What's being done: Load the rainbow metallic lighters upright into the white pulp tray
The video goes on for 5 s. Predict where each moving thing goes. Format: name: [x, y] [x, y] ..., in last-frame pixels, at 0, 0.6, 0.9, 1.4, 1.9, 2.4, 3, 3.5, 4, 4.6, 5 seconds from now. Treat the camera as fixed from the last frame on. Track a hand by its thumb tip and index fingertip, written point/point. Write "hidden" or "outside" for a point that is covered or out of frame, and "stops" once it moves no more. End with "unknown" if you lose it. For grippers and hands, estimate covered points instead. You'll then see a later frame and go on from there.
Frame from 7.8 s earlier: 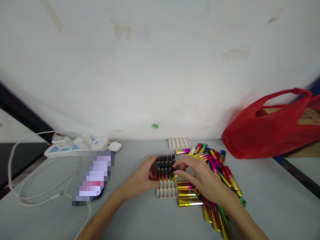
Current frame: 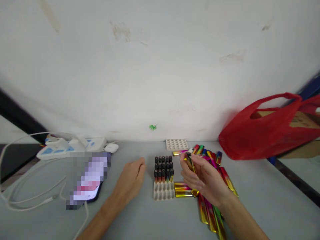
gold rainbow metallic lighter: [190, 165] [189, 165] [188, 165] [185, 169] [180, 174] [182, 172] [181, 174] [178, 174] [163, 194] [157, 189] [157, 189]
left hand: [145, 164]/[143, 173] [148, 158]/[143, 171] [145, 157]/[147, 153] [147, 158]/[143, 169] [149, 162]/[149, 152] [148, 163]/[150, 153] [150, 165]/[152, 156] [150, 165]/[152, 157] [151, 165]/[153, 159] [151, 165]/[153, 161] [148, 162]/[149, 158]
right hand: [189, 156]/[183, 162] [190, 151]/[180, 165] [187, 152]/[183, 170] [182, 157]/[187, 180] [177, 165]/[184, 182] [179, 161]/[185, 181] [178, 165]/[185, 182] [180, 166]/[171, 172] [158, 200]/[159, 192] [157, 195]/[152, 185] [158, 192]/[151, 177]

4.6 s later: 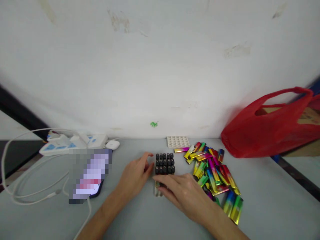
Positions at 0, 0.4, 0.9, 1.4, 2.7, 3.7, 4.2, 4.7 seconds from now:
green-gold metallic lighter: [202, 181] [202, 181] [202, 181] hidden [196, 155] [190, 167] stops
left hand: [152, 162]/[154, 157] [148, 159]/[150, 155] [164, 165]/[170, 165] unknown
right hand: [158, 191]/[153, 181] [159, 188]/[152, 174] unknown

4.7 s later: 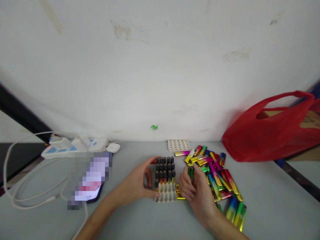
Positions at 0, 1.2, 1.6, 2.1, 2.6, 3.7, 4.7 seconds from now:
green-gold metallic lighter: [191, 173] [187, 176] [187, 177] [188, 177] [189, 176] [190, 175] [186, 177]
right hand: [193, 163]/[190, 184] [187, 166]/[187, 189] [188, 168]/[187, 191] [190, 167]/[186, 190] [191, 165]/[187, 189] [192, 164]/[190, 188] [185, 167]/[187, 190]

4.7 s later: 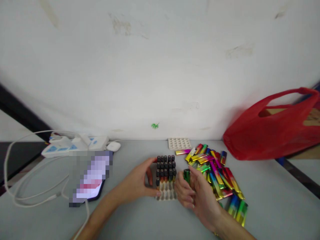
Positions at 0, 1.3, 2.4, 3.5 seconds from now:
green-gold metallic lighter: [187, 176] [184, 183] [186, 181] [185, 187]
right hand: [186, 166]/[188, 189] [182, 171]/[186, 195] [184, 170]/[188, 193] [184, 172]/[182, 196]

